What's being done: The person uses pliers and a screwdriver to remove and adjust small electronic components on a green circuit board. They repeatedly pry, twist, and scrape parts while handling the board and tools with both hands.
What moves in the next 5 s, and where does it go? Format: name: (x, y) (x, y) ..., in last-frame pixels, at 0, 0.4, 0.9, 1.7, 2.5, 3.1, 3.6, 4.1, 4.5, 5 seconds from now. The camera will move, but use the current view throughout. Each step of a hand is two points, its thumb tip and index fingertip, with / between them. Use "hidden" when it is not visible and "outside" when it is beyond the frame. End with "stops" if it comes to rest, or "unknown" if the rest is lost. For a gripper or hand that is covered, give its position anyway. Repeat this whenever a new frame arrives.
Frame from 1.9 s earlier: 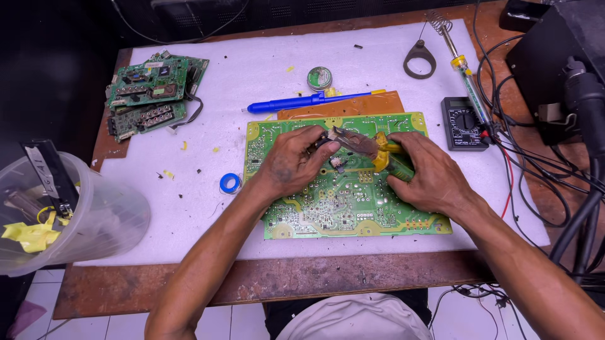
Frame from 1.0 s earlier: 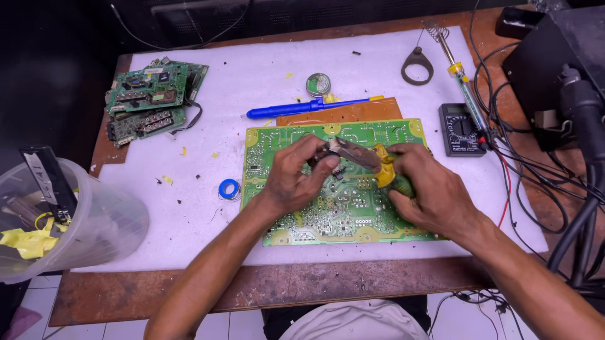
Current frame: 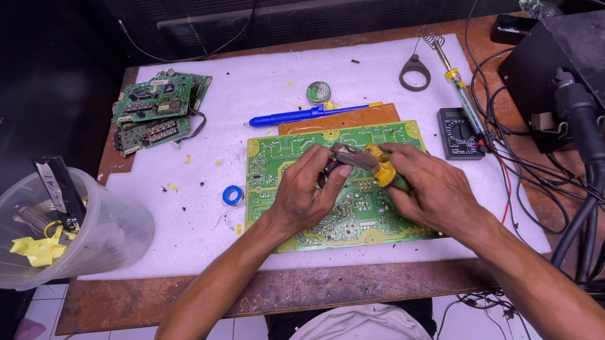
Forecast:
pliers with green and yellow handles: (380, 165) (372, 161) (372, 155) (373, 152) (371, 159) (371, 174) (374, 191) (358, 171) stops
small black relay with copper coil: (334, 161) (324, 152) (324, 143) hidden hidden (317, 177) (319, 191) (318, 173) stops
left hand: (349, 164)/(339, 167) (334, 153)/(334, 156) (293, 116)/(318, 105) (359, 112)/(336, 132) (334, 128)/(329, 146) (333, 182)/(329, 174) (339, 198)/(345, 175) (320, 200)/(309, 130) (316, 204)/(300, 138) (315, 205)/(299, 141)
right hand: (391, 184)/(391, 174) (381, 185)/(368, 164) (381, 182)/(382, 135) (371, 168)/(377, 134) (374, 183)/(373, 146) (380, 192)/(371, 156) (393, 211)/(371, 178) (375, 190)/(367, 161) (372, 184)/(361, 157) (371, 185)/(363, 162)

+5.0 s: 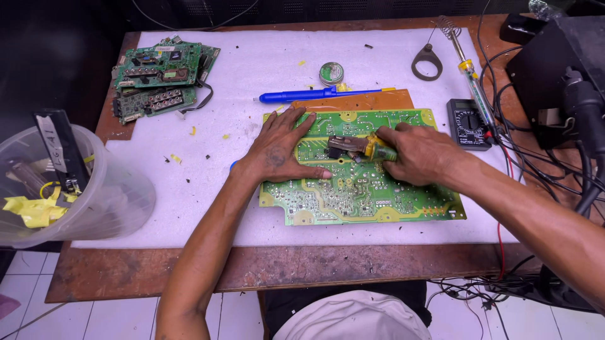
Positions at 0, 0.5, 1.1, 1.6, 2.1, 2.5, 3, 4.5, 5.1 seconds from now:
pliers with green and yellow handles: (371, 147) (375, 132) (377, 117) (375, 114) (376, 113) (374, 121) (373, 101) (366, 113) (362, 111)
small black relay with copper coil: (334, 151) (336, 133) (339, 117) (340, 113) (342, 109) (341, 116) (325, 97) (325, 97) (324, 88)
left hand: (332, 180)/(315, 116) (332, 144)/(330, 127) (331, 112)/(336, 101) (335, 128)/(341, 91) (349, 120)/(349, 93) (351, 125)/(349, 104) (344, 112)/(334, 80) (341, 102)/(328, 103) (333, 90)/(335, 97)
right hand: (387, 163)/(379, 140) (387, 143)/(383, 133) (388, 130)/(399, 122) (388, 126)/(398, 118) (395, 123)/(400, 117) (398, 136)/(394, 125) (403, 124)/(392, 99) (382, 135)/(363, 119) (376, 139)/(364, 137)

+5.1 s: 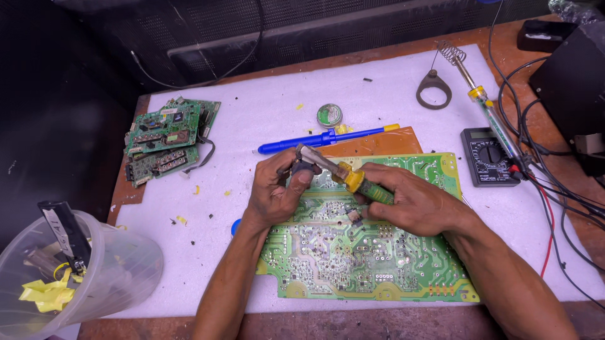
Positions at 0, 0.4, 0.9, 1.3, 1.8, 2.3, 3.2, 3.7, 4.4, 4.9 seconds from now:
pliers with green and yellow handles: (352, 178) (355, 171) (355, 170) (353, 166) (369, 161) (357, 167) (363, 163) (369, 163) (378, 202) (382, 206)
small black relay with copper coil: (302, 167) (301, 162) (305, 157) (305, 153) (316, 151) (303, 159) (303, 164) (309, 168) (336, 182) (344, 198)
left hand: (310, 171)/(316, 173) (307, 167)/(305, 173) (306, 161)/(312, 163) (318, 158)/(302, 139) (313, 159)/(308, 151) (313, 155)/(315, 164) (326, 159)/(318, 162) (323, 170)/(314, 176) (337, 189)/(340, 170) (345, 202)/(343, 189)
right hand: (369, 210)/(357, 205) (366, 198)/(355, 181) (372, 197)/(358, 184) (366, 197)/(364, 181) (382, 187)/(370, 166) (370, 195)/(363, 176) (384, 183)/(363, 166) (405, 174)/(395, 161) (385, 221)/(387, 190) (360, 204)/(351, 190)

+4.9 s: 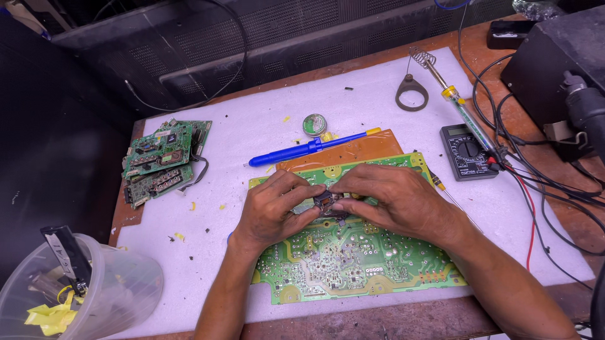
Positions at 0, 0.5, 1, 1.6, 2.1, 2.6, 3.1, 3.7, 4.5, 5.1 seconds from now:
pliers with green and yellow handles: (354, 203) (354, 203) (354, 203) (357, 203) (358, 203) (372, 191) (382, 180) (375, 195) (372, 196) (370, 190)
small black relay with copper coil: (323, 199) (323, 198) (324, 200) (325, 201) (304, 192) (307, 193) (301, 187) (305, 192) (307, 192) (309, 195)
left hand: (326, 204)/(323, 191) (325, 200)/(322, 190) (329, 207)/(324, 196) (328, 205)/(328, 194) (305, 205)/(304, 184) (305, 200)/(311, 186) (304, 196)/(310, 176) (314, 199)/(314, 181) (318, 198)/(316, 184) (315, 202)/(310, 198)
right hand: (337, 203)/(327, 191) (341, 191)/(329, 188) (335, 207)/(325, 189) (336, 204)/(330, 196) (365, 221)/(360, 188) (383, 212)/(375, 166) (405, 179)/(377, 187) (394, 221)/(376, 197) (390, 221)/(390, 204) (395, 210)/(386, 169)

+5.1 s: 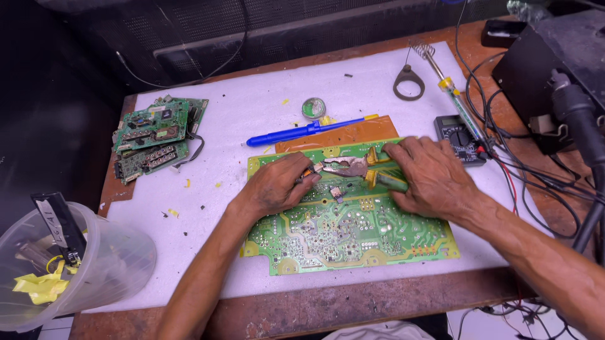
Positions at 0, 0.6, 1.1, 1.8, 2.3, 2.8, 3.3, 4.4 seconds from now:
pliers with green and yellow handles: (371, 168) (378, 180) (369, 172) (398, 150) stops
small black relay with copper coil: (312, 170) (323, 193) (312, 170) (322, 172) (323, 177) (317, 168) (323, 169) (329, 177)
black plastic relay cover: hidden hidden hidden hidden hidden (311, 172) (314, 174) (318, 205)
left hand: (317, 177)/(312, 174) (317, 200)/(312, 192) (311, 176)/(316, 172) (327, 188)/(317, 175) (322, 194)/(320, 181) (311, 172)/(315, 176) (319, 181)/(321, 160) (323, 184)/(324, 172)
right hand: (392, 189)/(386, 149) (404, 185)/(396, 161) (373, 198)/(375, 158) (328, 172)/(320, 162) (326, 170)/(324, 169) (329, 174)/(318, 161) (331, 173)/(329, 161) (339, 172)/(326, 172)

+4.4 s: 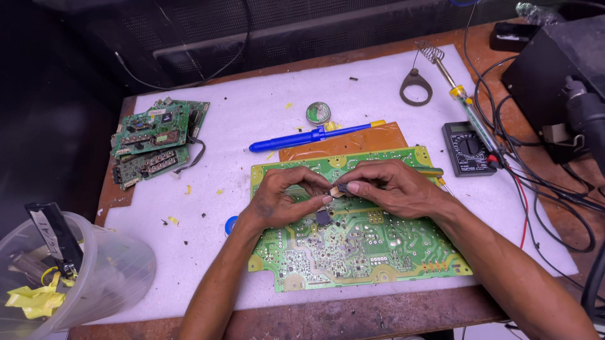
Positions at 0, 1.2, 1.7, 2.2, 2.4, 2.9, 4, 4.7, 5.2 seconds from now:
small black relay with copper coil: (337, 191) (313, 180) (304, 166) (291, 154) (279, 156) (279, 156) (292, 163) (299, 171) (300, 171)
thin screwdriver with yellow and black handle: (443, 184) hidden (445, 183) (413, 136) (370, 158) (333, 168) (316, 172) hidden hidden
left hand: (330, 198)/(331, 185) (313, 184)/(319, 162) (311, 177)/(301, 153) (291, 166)/(289, 145) (281, 166)/(274, 152) (275, 159)/(273, 150) (291, 171)/(287, 156) (301, 182)/(292, 167) (299, 178)/(294, 167)
right hand: (347, 186)/(333, 185) (422, 122)/(420, 116) (448, 190)/(450, 187) (423, 143)/(393, 127) (360, 175)/(352, 168) (349, 185)/(336, 166) (358, 205)/(320, 172) (341, 198)/(314, 172) (339, 196)/(312, 170)

